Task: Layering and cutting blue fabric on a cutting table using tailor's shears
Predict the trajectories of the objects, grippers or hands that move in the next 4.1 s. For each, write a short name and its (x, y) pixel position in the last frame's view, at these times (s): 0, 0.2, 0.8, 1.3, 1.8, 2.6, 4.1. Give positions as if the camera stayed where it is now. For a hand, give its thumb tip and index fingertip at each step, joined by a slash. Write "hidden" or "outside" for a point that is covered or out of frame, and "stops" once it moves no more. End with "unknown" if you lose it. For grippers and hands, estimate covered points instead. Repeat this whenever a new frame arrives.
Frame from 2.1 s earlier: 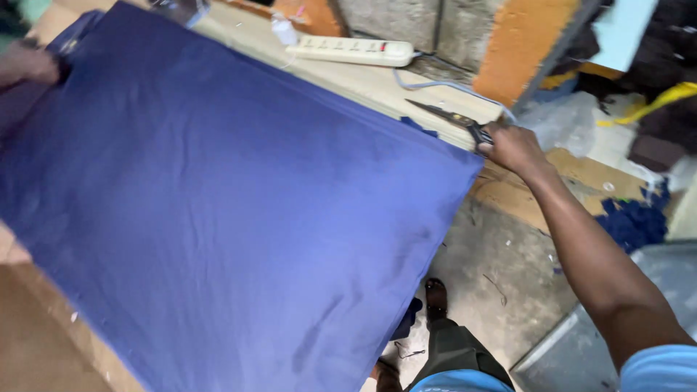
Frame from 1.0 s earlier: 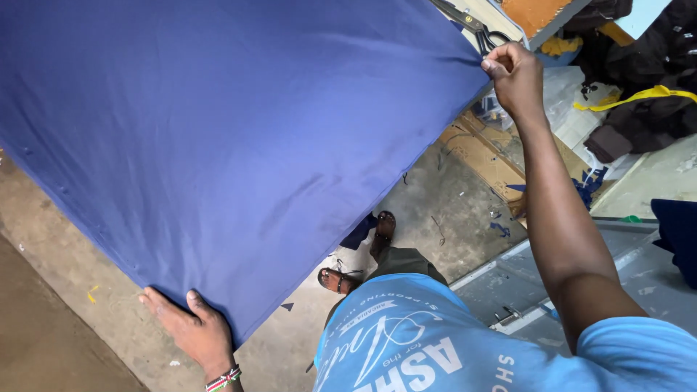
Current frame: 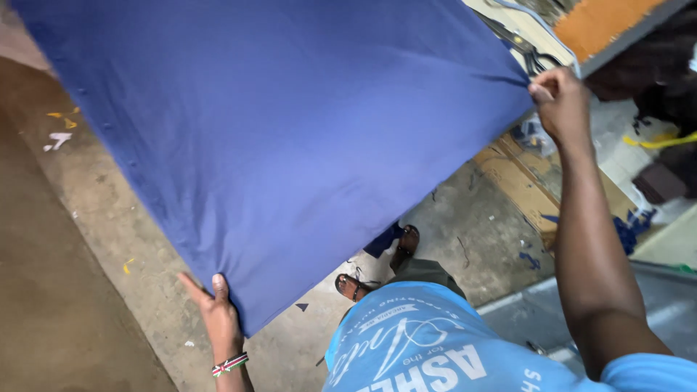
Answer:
blue fabric sheet: (278, 87) (287, 87) (295, 69) (228, 92) (163, 119) (119, 147) (197, 269)
left hand: (217, 277)/(191, 272) (218, 279)/(225, 269) (222, 270)/(216, 262) (220, 276)/(208, 261) (234, 272)/(213, 265) (229, 273)/(211, 264) outside/(113, 379)
right hand: (534, 90)/(536, 86) (539, 87)/(538, 77) (450, 336)/(371, 255) (103, 271)/(60, 262) (109, 141)/(116, 121) (98, 327)/(108, 314) outside/(228, 377)

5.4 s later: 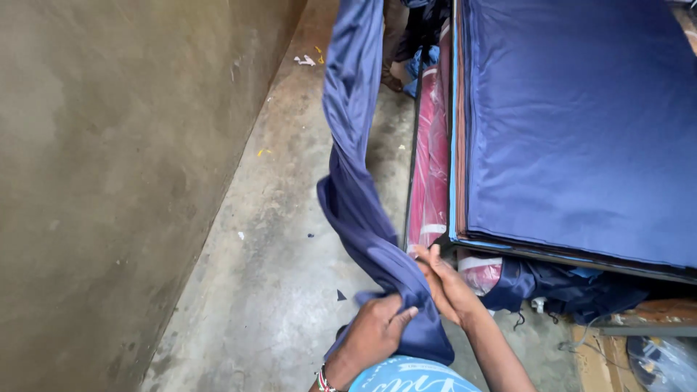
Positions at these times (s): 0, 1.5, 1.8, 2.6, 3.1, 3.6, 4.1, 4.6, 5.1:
blue fabric sheet: (354, 152) (378, 148) (405, 132) (401, 154) (394, 126) (404, 118) (406, 139) (404, 159) (397, 154)
left hand: (412, 305)/(406, 311) (397, 264)/(387, 259) (350, 241)/(355, 244) (357, 255)/(361, 249) (372, 250)/(381, 267) (399, 259)/(409, 262) (398, 254)/(405, 254) stops
right hand: (429, 246)/(417, 246) (379, 296)/(395, 300) (396, 271)/(400, 276) (451, 281)/(452, 285) (435, 295)/(442, 300) (416, 276)/(420, 274) (415, 265)/(412, 260) (412, 270)/(409, 265) (410, 272)/(404, 271)

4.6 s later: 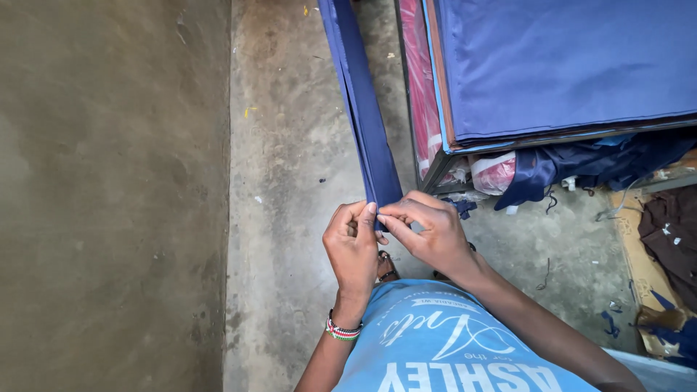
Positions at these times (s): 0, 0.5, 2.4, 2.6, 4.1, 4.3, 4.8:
blue fabric sheet: (359, 87) (350, 83) (183, 56) hidden (360, 13) (375, 16) (379, 18)
right hand: (386, 216)/(379, 213) (384, 219)/(377, 221) (361, 235)/(362, 238) (374, 225)/(376, 224) (380, 137)/(377, 140) (366, 161)/(362, 162) (361, 182)/(371, 190)

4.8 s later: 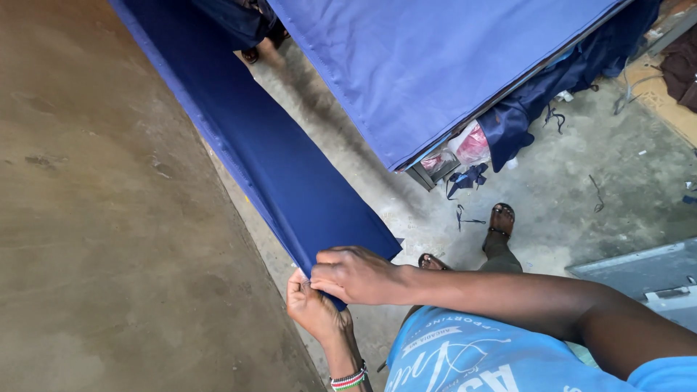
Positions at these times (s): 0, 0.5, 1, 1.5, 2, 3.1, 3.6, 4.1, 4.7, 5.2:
blue fabric sheet: (256, 136) (264, 145) (263, 144) (263, 136) (263, 137) (163, 170) (58, 204) (207, 143) outside outside
left hand: (305, 275)/(306, 270) (302, 287)/(309, 289) (305, 301)/(310, 298) (306, 297)/(315, 298) (308, 296)/(312, 293) unknown
right hand: (314, 283)/(328, 283) (317, 295)/(329, 293) (324, 310)/(336, 311) (327, 310)/(341, 310) (330, 309)/(332, 310) (367, 258)/(362, 261) (369, 273)/(377, 277) (481, 181)/(478, 182) outside outside

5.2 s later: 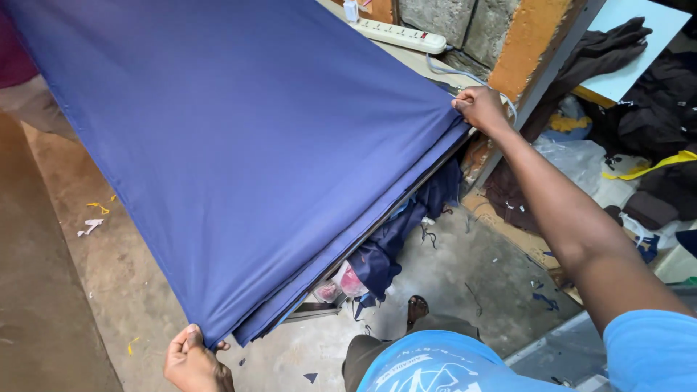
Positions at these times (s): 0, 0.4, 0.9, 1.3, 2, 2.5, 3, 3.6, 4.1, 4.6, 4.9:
blue fabric sheet: (240, 120) (253, 114) (257, 130) (261, 141) (260, 135) (258, 132) (309, 53) (319, 47) (353, 22) (371, 1) (365, 1)
left hand: (191, 328)/(195, 330) (205, 314)/(205, 318) (218, 320)/(218, 326) (224, 323)/(223, 328) (224, 311)/(203, 316) (394, 127)/(383, 113) (427, 68)/(428, 76) (455, 86)/(450, 86) (444, 74)/(448, 84) (444, 82)/(438, 93) (440, 82)/(435, 92)
right hand: (452, 102)/(456, 107) (448, 103)/(454, 103) (460, 111)/(462, 109) (465, 113)/(466, 113) (466, 112)/(468, 114) (461, 109)/(461, 100) (468, 94)/(465, 83) (463, 96)/(459, 90) (458, 101)/(461, 90) (461, 94)/(465, 75) (459, 95)/(463, 74)

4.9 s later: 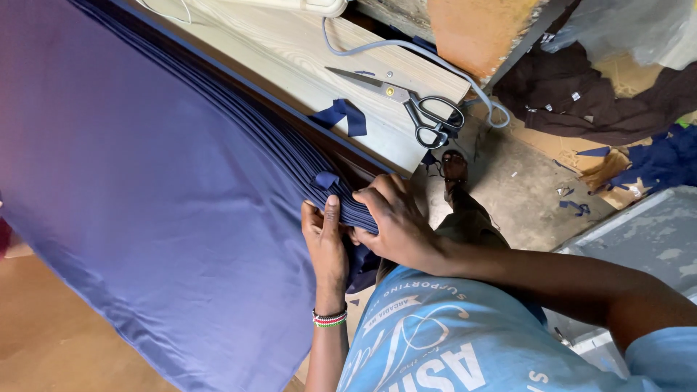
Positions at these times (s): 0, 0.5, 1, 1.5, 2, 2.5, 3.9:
blue fabric sheet: (147, 180) (148, 179) (148, 194) (144, 206) (144, 214) (144, 225) (162, 254)
left hand: (330, 199)/(331, 206) (315, 201)/(334, 208) (305, 205)/(335, 217) (312, 202)/(330, 207) (297, 207)/(327, 206) (334, 190)/(334, 201) (345, 196)/(345, 200)
right hand: (359, 221)/(354, 196) (357, 223)/(359, 181) (354, 226)/(348, 181) (352, 223)/(339, 184) (353, 223)/(338, 188) (354, 221)/(337, 188) (350, 208)/(343, 204)

